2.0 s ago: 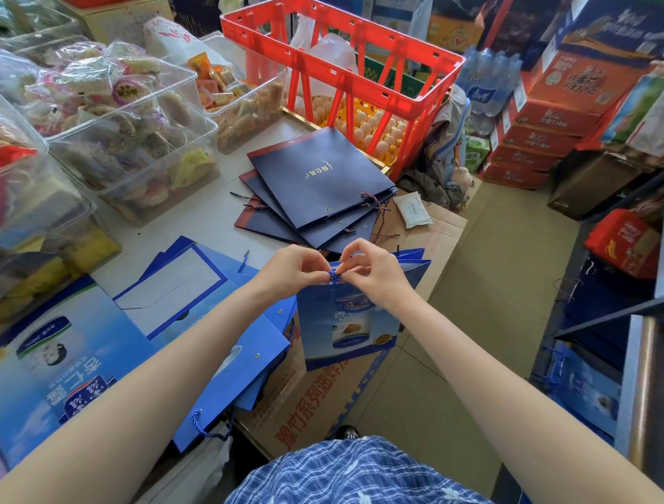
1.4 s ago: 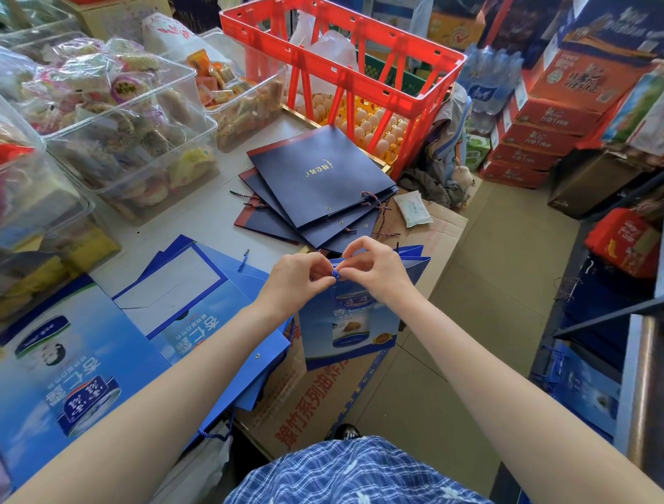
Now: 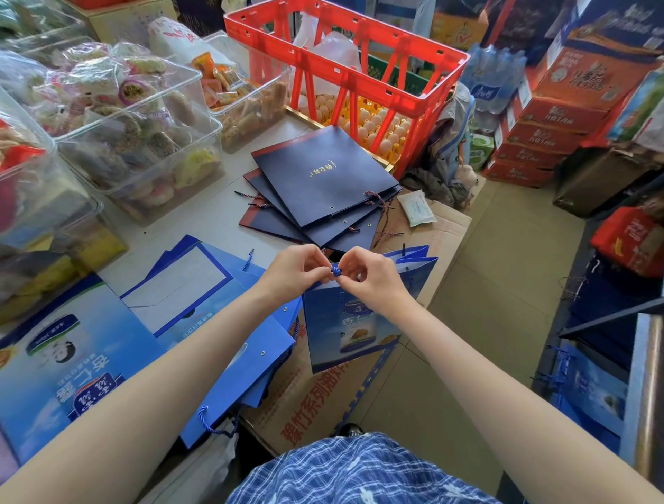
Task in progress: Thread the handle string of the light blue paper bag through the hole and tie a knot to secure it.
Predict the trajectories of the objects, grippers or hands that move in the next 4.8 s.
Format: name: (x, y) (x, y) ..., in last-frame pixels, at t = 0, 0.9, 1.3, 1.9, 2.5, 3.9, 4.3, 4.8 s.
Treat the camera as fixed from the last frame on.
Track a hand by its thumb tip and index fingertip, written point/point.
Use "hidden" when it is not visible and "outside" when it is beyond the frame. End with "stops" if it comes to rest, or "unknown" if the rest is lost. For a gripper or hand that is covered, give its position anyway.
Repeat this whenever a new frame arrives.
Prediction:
light blue paper bag with rope handles: (358, 317) (355, 320) (355, 324) (354, 332) (359, 312) stops
left hand: (328, 271)/(330, 272) (334, 269)/(331, 263) (331, 283)/(332, 276) (326, 284)/(330, 287) (324, 284)/(331, 276) (341, 270)/(340, 268) (334, 267)/(332, 266) (331, 264)/(330, 264)
right hand: (333, 276)/(337, 269) (334, 273)/(335, 266) (342, 280)/(340, 279) (342, 283)/(343, 277) (352, 267)/(349, 266) (346, 263)/(341, 261) (337, 267)/(333, 261) (338, 271)/(334, 265)

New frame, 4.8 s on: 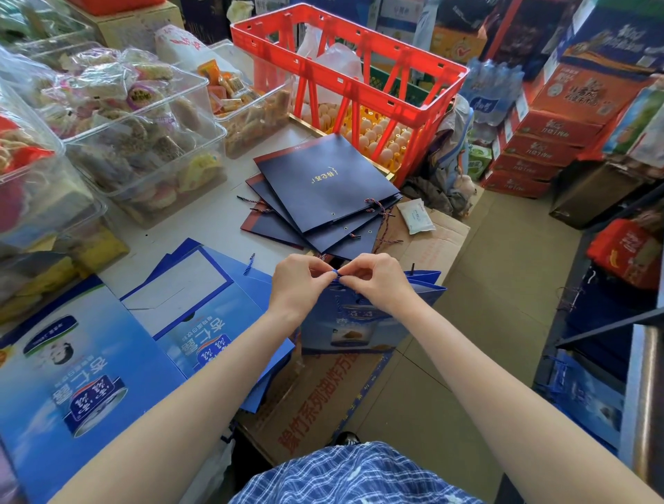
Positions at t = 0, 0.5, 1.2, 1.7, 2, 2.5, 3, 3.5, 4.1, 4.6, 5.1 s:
light blue paper bag with rope handles: (356, 315) (356, 314) (355, 314) (356, 314) (356, 312) (355, 311) (356, 312) (365, 331) (366, 319) stops
left hand: (333, 270)/(333, 269) (334, 270)/(333, 270) (332, 278)/(335, 280) (331, 280)/(336, 278) (335, 273)/(338, 277) (325, 271)/(333, 268) (340, 279)/(345, 270) (345, 271)/(346, 267) (352, 269)/(356, 260) (388, 293)/(385, 258) (388, 265)/(389, 282)
right hand: (340, 276)/(337, 271) (343, 273)/(338, 270) (342, 273)/(334, 277) (341, 273)/(331, 274) (341, 269)/(333, 268) (345, 278)/(343, 271) (349, 274)/(349, 270) (389, 248)/(384, 250) (400, 274)/(399, 274) (392, 271)/(391, 264) (379, 274)/(377, 266)

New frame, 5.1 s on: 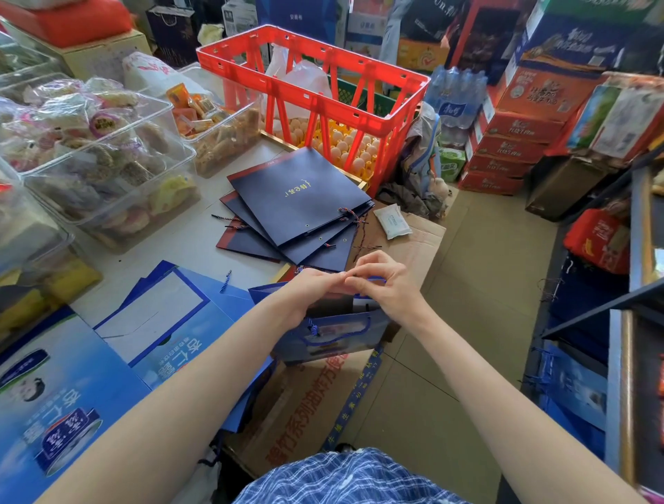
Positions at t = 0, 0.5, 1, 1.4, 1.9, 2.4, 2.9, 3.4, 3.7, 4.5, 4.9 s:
left hand: (354, 272)/(357, 289) (349, 286)/(349, 287) (346, 282)/(344, 281) (342, 274)/(340, 275) (336, 271)/(330, 275) (333, 272)/(329, 274) (333, 270)/(323, 256) (328, 273)/(309, 263) (330, 267)/(317, 262) (326, 276)/(329, 279) (319, 272)/(324, 280)
right hand: (345, 282)/(342, 274) (352, 288)/(348, 279) (348, 273)/(356, 270) (346, 274)/(342, 267) (342, 274)/(334, 271) (344, 270)/(334, 270) (344, 268)/(332, 270) (336, 268)/(328, 265) (334, 271)/(324, 264) (331, 274)/(323, 263) (341, 269)/(335, 258)

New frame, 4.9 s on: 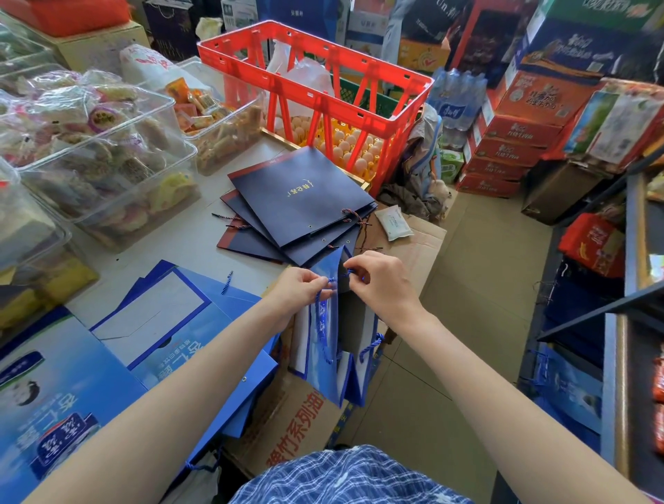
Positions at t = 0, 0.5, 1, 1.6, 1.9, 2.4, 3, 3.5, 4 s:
light blue paper bag with rope handles: (334, 330) (348, 322) (347, 316) (328, 316) (322, 314) (316, 323) (309, 319) (303, 326) (309, 326)
left hand: (327, 276)/(332, 284) (314, 274)/(327, 278) (311, 270)/(323, 276) (312, 262)/(304, 250) (288, 285)/(302, 256) (303, 280)/(325, 258) (334, 264)/(344, 274) (332, 270)/(336, 287) (333, 287)/(332, 288)
right hand: (350, 273)/(344, 262) (341, 275)/(339, 269) (338, 276)/(336, 267) (337, 292)/(324, 252) (346, 291)/(343, 267) (335, 275)/(339, 273) (331, 263)/(332, 261) (327, 275)/(323, 266) (329, 279)/(327, 280)

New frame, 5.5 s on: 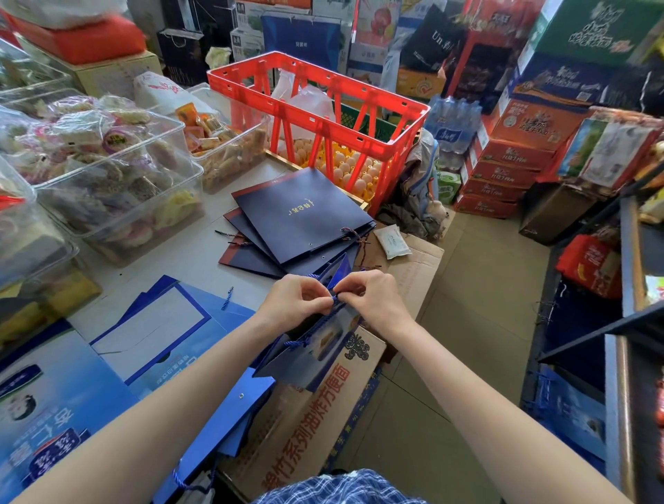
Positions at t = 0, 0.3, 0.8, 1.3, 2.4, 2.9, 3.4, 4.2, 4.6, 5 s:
light blue paper bag with rope handles: (313, 338) (308, 337) (316, 340) (319, 338) (310, 334) (304, 335) (315, 322) (301, 328) (320, 325) (320, 330)
left hand: (333, 301)/(334, 302) (335, 300)/(337, 299) (333, 292)/(331, 292) (329, 288)/(333, 284) (323, 287)/(322, 281) (307, 290)/(314, 289) (302, 304)/(288, 293) (261, 304)/(243, 304) (299, 322)/(310, 286) (305, 319)/(296, 280)
right hand: (337, 293)/(332, 288) (341, 291)/(328, 290) (332, 299)/(326, 289) (330, 295)/(336, 269) (352, 285)/(346, 277) (316, 309)/(319, 304) (328, 285)/(321, 287) (373, 270)/(363, 277) (325, 299)/(304, 257) (333, 313)/(310, 263)

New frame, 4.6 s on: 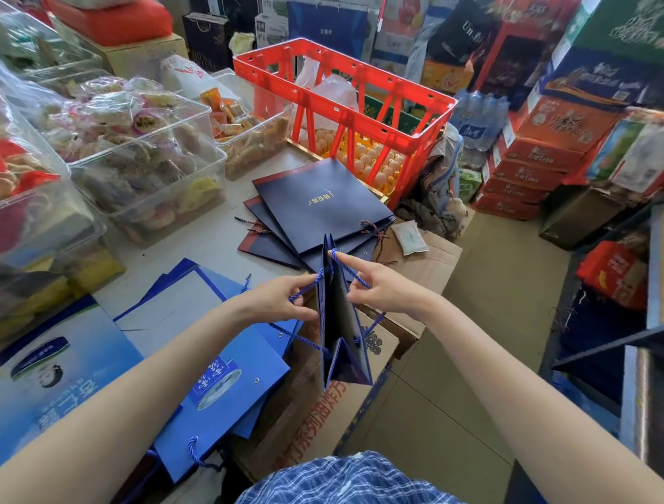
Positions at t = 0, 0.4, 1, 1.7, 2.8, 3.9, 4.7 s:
light blue paper bag with rope handles: (340, 317) (339, 321) (334, 308) (381, 277) (115, 376) (101, 383) (53, 414)
left hand: (319, 312)/(331, 277) (326, 310)/(318, 270) (329, 212)/(330, 216) (346, 239)/(344, 226) (135, 456)/(133, 439) (174, 462)/(148, 428) outside
right hand: (347, 291)/(327, 248) (353, 305)/(332, 255) (328, 295)/(346, 250) (413, 227)/(394, 219) (201, 381)/(195, 361) (189, 420)/(170, 392) (134, 428)/(142, 389)

